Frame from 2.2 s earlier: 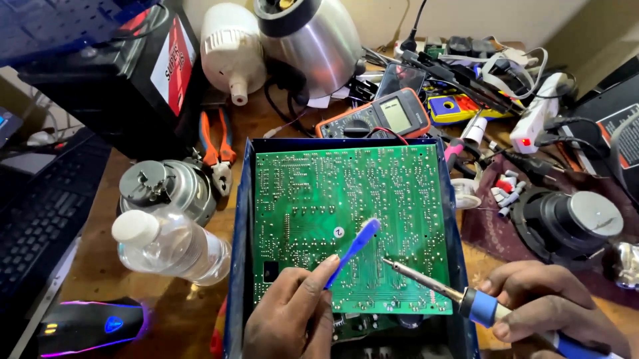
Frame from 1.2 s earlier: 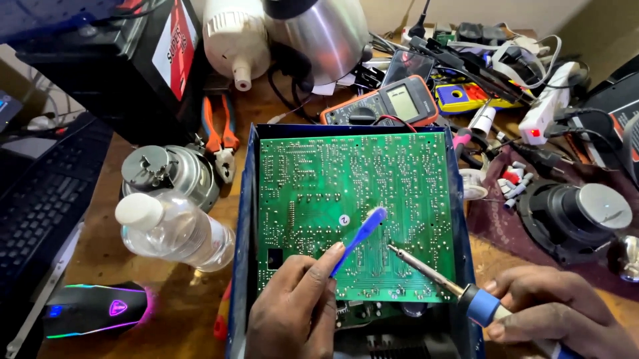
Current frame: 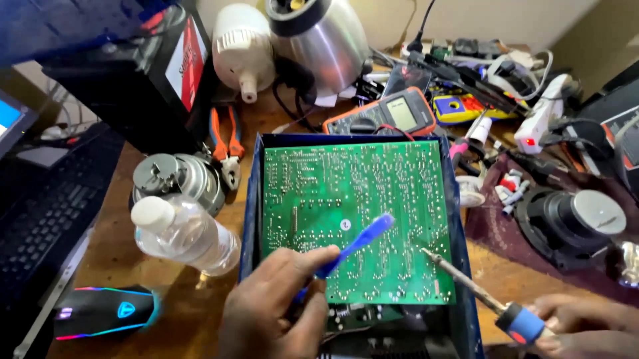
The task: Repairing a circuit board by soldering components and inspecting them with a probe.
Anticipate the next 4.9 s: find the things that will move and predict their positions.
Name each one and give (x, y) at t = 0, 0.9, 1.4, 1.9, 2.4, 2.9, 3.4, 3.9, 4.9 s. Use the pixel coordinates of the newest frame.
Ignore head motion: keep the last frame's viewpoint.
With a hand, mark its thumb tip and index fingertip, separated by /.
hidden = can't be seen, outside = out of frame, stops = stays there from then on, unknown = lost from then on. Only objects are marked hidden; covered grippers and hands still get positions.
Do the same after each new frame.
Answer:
blue toothbrush: (348, 249) (360, 247) (360, 282) (359, 262) (354, 244) (355, 239) (356, 240) (356, 242) (357, 317)
blue and grey soldering iron: (523, 324) (489, 308) (485, 306) (504, 338) (491, 347) (500, 345) (492, 345) (489, 344) (480, 335)
left hand: (316, 278)/(334, 245) (334, 284)/(343, 242) (335, 299)/(352, 267) (349, 311)/(345, 251) (349, 296)/(339, 237) (352, 297)/(340, 236) (353, 298)/(340, 236) (354, 297)/(341, 235) (333, 327)/(348, 306)
right hand: (558, 353)/(554, 335) (511, 335)/(505, 335) (518, 333)/(501, 333) (532, 358)/outside outside outside outside outside outside

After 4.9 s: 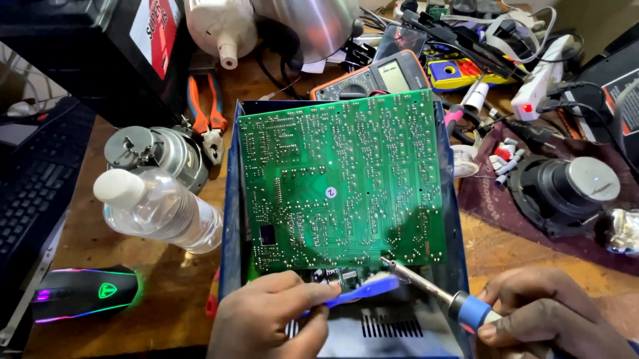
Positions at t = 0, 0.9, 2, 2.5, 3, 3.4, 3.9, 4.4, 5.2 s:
blue toothbrush: (345, 297) (339, 239) (334, 226) (332, 223) (332, 227) (334, 227) (335, 226) (325, 223) (328, 218)
blue and grey soldering iron: (471, 311) (510, 311) (471, 268) (479, 250) (481, 250) (481, 248) (482, 252) (493, 248) (471, 260)
left hand: (321, 308)/(337, 286) (332, 274)/(327, 233) (327, 276)/(340, 241) (326, 273)/(340, 243) (326, 273)/(341, 244) (327, 271)/(342, 242) (323, 278)/(341, 241) (313, 257)/(322, 225) (314, 264)/(325, 221)
right hand: (486, 341)/(486, 341) (552, 339)/(534, 328) (504, 295)/(484, 290) (507, 287)/(517, 291) (524, 290)/(522, 291) (528, 290)/(525, 296) (521, 287)/(529, 302) (495, 320)/(528, 297) (499, 300)/(509, 301)

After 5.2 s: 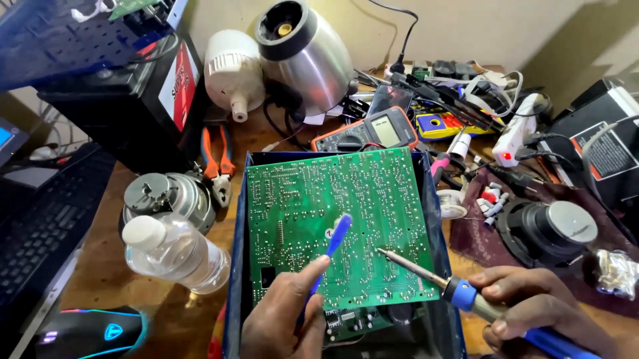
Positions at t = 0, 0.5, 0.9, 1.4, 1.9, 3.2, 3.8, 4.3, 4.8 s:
blue toothbrush: (329, 254) (334, 256) (337, 254) (335, 254) (345, 296) (339, 249) (339, 248) (345, 279) (328, 264)
blue and grey soldering iron: (461, 294) (452, 312) (443, 316) (434, 318) (444, 299) (461, 273) (465, 272) (467, 273) (473, 294)
left hand: (315, 298)/(326, 257) (326, 299)/(338, 270) (327, 302)/(340, 275) (325, 304)/(335, 271) (334, 304)/(343, 295) (329, 303)/(331, 252) (328, 301)/(333, 250) (319, 301)/(338, 270) (311, 307)/(328, 262)
right hand: (489, 334)/(498, 333) (505, 355)/(482, 333) outside/(462, 342) outside/(447, 343) (485, 349)/(473, 348) (490, 312)/(509, 311) (497, 296)/(510, 303) (483, 345)/(505, 313) (500, 332)/(516, 330)

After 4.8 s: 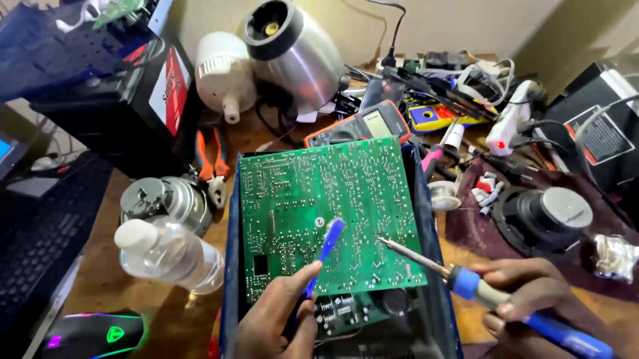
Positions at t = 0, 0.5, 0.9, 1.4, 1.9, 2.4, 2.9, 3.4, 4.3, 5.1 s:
blue toothbrush: (321, 259) (324, 253) (324, 253) (326, 250) (291, 224) (297, 226) (283, 226) (276, 215) (282, 222) (327, 267)
blue and grey soldering iron: (464, 282) (448, 271) (444, 281) (444, 276) (455, 289) (455, 287) (440, 285) (431, 288) (419, 299) (416, 302)
left hand: (306, 301)/(321, 257) (315, 303)/(320, 255) (315, 302)/(320, 255) (310, 295)/(322, 254) (298, 262)/(312, 269) (301, 264)/(309, 250) (286, 266)/(279, 215) (279, 255)/(277, 209) (272, 255)/(279, 210) (309, 294)/(323, 279)
right hand: (491, 318)/(505, 316) (472, 306)/(489, 299) (466, 311)/(480, 306) (470, 312)/(478, 300) (480, 321)/(495, 309) (480, 320)/(496, 310) (468, 321)/(477, 301) (447, 316)/(467, 313) (432, 315)/(449, 320) (447, 348)/(438, 316)

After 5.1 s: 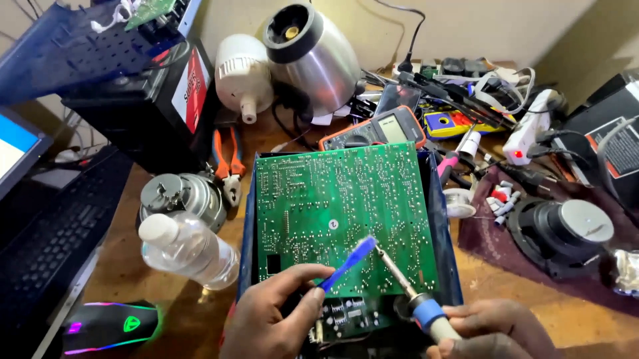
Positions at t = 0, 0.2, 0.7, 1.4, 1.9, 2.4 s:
blue toothbrush: (339, 271) (336, 270) (291, 222) (337, 260) (337, 259) (345, 287)
blue and grey soldering iron: (427, 312) (475, 299) (488, 304) (445, 306) (436, 312) (442, 308)
left hand: (321, 297)/(335, 283) (324, 280)/(335, 267) (291, 258)/(299, 231) (323, 296)/(335, 259) (326, 292)/(335, 256) (322, 314)/(344, 285)
right hand: outside/(450, 327) (491, 331)/(508, 326) (513, 331)/(533, 323) (453, 329)/(477, 327) (447, 335)/(466, 329) (457, 330)/(475, 332)

